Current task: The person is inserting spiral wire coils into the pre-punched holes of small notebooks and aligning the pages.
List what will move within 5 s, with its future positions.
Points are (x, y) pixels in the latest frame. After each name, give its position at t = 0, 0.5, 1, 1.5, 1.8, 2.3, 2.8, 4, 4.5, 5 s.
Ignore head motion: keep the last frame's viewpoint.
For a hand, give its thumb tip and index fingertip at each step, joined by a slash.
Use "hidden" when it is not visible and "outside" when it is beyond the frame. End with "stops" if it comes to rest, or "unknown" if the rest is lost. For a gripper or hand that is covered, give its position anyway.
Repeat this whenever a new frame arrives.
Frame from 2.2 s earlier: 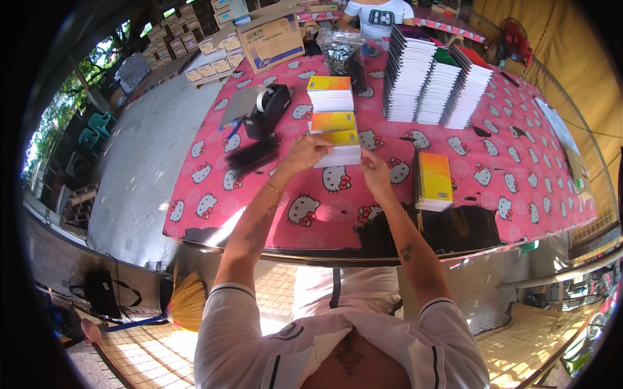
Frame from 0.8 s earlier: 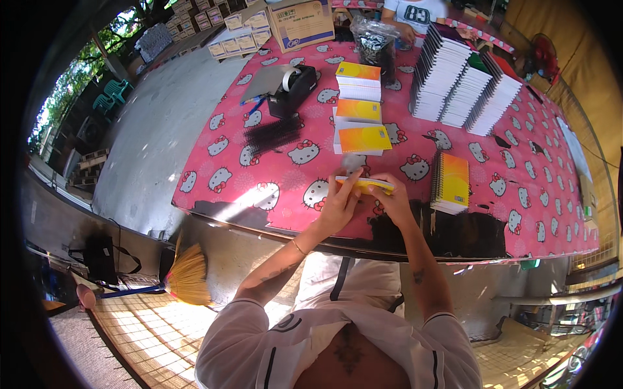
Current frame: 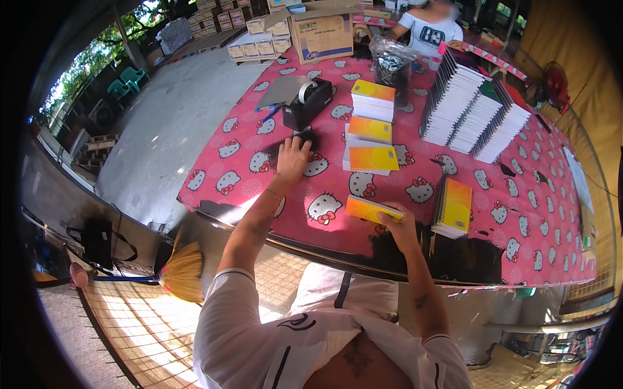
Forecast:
small yellow-orange notebook: (374, 211) (370, 214) (368, 211) (369, 216) (368, 215) (369, 220) (374, 222) (367, 231) (357, 228) (355, 226)
black spiral wire coil: hidden (285, 160) (322, 197) (329, 201) (328, 200) (336, 200) (346, 202) (341, 212) (338, 215) (346, 216)
left hand: (310, 153)/(307, 142) (305, 157)/(304, 150) (341, 202)/(337, 184) (333, 208)/(335, 198) (330, 206)/(331, 199) (350, 211)/(352, 196) (362, 242)/(352, 203) (354, 228)/(360, 205) (363, 261)/(357, 225) (372, 260)/(370, 221)
right hand: (380, 214)/(379, 207) (376, 217)/(374, 209) (376, 215)/(373, 206) (377, 220)/(372, 211) (377, 220)/(372, 211) (378, 222)/(373, 213) (379, 225)/(376, 213) (372, 235)/(369, 223) (367, 236)/(365, 223) (366, 236)/(364, 222)

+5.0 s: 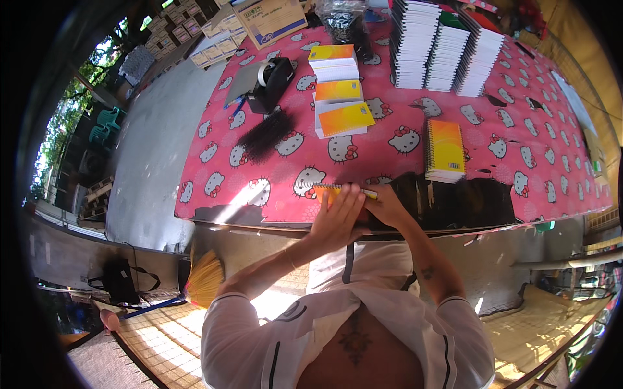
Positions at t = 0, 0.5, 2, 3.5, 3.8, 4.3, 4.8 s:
small yellow-orange notebook: (345, 194) (343, 194) (448, 144) stops
small yellow-orange notebook: (346, 120) (346, 120) (346, 120) (346, 115) (349, 109) (358, 175) (367, 188)
yellow-orange cover sheet: hidden hidden hidden hidden (351, 136) (351, 136) (345, 108)
black spiral wire coil: (333, 186) (342, 188) (428, 140) (431, 144) stops
left hand: (371, 225)/(357, 185) (374, 216)/(362, 180) (447, 142)/(444, 125) (338, 115)/(337, 112) (335, 127)/(338, 116) (344, 179)/(347, 163) (324, 118)/(323, 112)
right hand: (358, 202)/(353, 188) (358, 202)/(354, 192) (457, 145)/(463, 131) (364, 125)/(364, 108) (365, 130)/(372, 101) (365, 179)/(365, 169) (378, 190)/(373, 181)

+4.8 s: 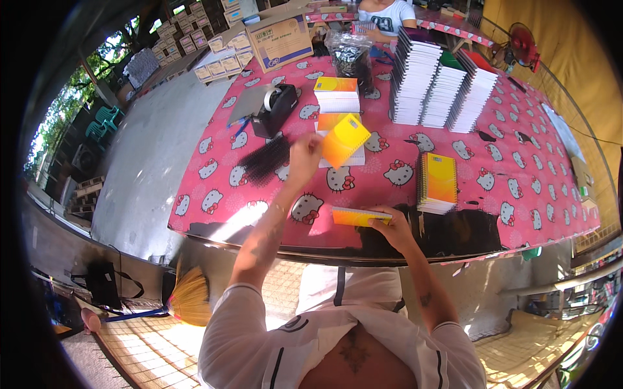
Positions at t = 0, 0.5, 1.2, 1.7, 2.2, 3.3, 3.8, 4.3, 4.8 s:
small yellow-orange notebook: (360, 217) (358, 214) (357, 213) (358, 213) (358, 214) (360, 212) (358, 218) (357, 221) (343, 221)
black spiral wire coil: hidden hidden (311, 205) (314, 202) (318, 202) (332, 192) (340, 200) (339, 211) (331, 214)
left hand: (321, 147)/(321, 142) (279, 167)/(277, 162) (322, 210)/(323, 201) (319, 204)/(321, 201) (322, 200)/(324, 196) (349, 207)/(337, 177) (353, 218)/(335, 180) (347, 225)/(347, 203) (365, 253)/(353, 215)
right hand: (370, 219)/(365, 210) (367, 218)/(362, 210) (368, 218)/(362, 209) (367, 217)/(362, 209) (367, 218)/(362, 210) (366, 213)/(363, 203) (359, 220)/(355, 208) (361, 224)/(358, 213) (356, 228)/(351, 216)

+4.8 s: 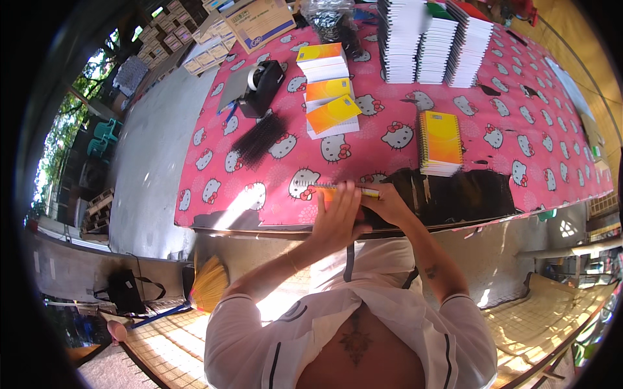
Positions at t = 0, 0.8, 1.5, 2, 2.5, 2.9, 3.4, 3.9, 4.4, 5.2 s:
small yellow-orange notebook: (345, 193) (364, 196) (366, 197) (440, 136) stops
small yellow-orange notebook: (334, 124) (334, 124) (334, 124) (334, 124) (334, 124) (334, 124) (334, 115) (329, 97) (345, 169) (346, 173)
black spiral wire coil: (331, 186) (349, 189) (366, 190) (421, 134) stops
left hand: (370, 224)/(353, 185) (365, 199)/(364, 185) (361, 197)/(364, 187) (419, 141)/(428, 140) (367, 131)/(372, 119) (334, 124)/(335, 118) (334, 119)/(333, 115) (331, 112)/(332, 101) (343, 174)/(335, 154) (332, 176)/(329, 154)
right hand: (358, 199)/(352, 187) (357, 204)/(356, 193) (376, 193)/(380, 189) (444, 164)/(455, 135) (468, 165)/(482, 143) (368, 159)/(369, 140) (352, 137)/(357, 118) (358, 117)/(371, 88) (357, 172)/(358, 157) (359, 175)/(355, 163)

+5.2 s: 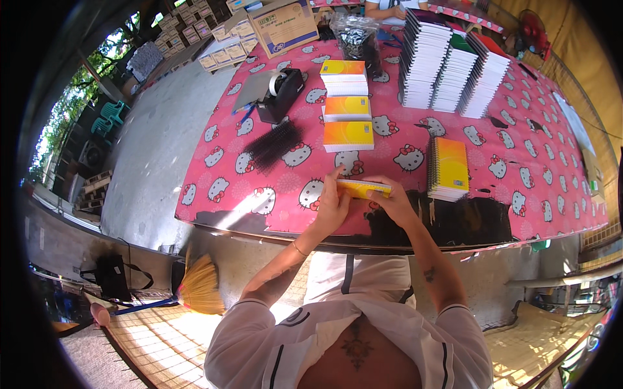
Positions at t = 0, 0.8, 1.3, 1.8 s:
black spiral wire coil: hidden (276, 155) (326, 184) (333, 187)
left hand: (344, 190)/(345, 168) (296, 152)/(294, 147) (335, 191)/(337, 181) (344, 189)/(344, 179)
right hand: (370, 192)/(367, 180) (381, 198)/(375, 186) stops

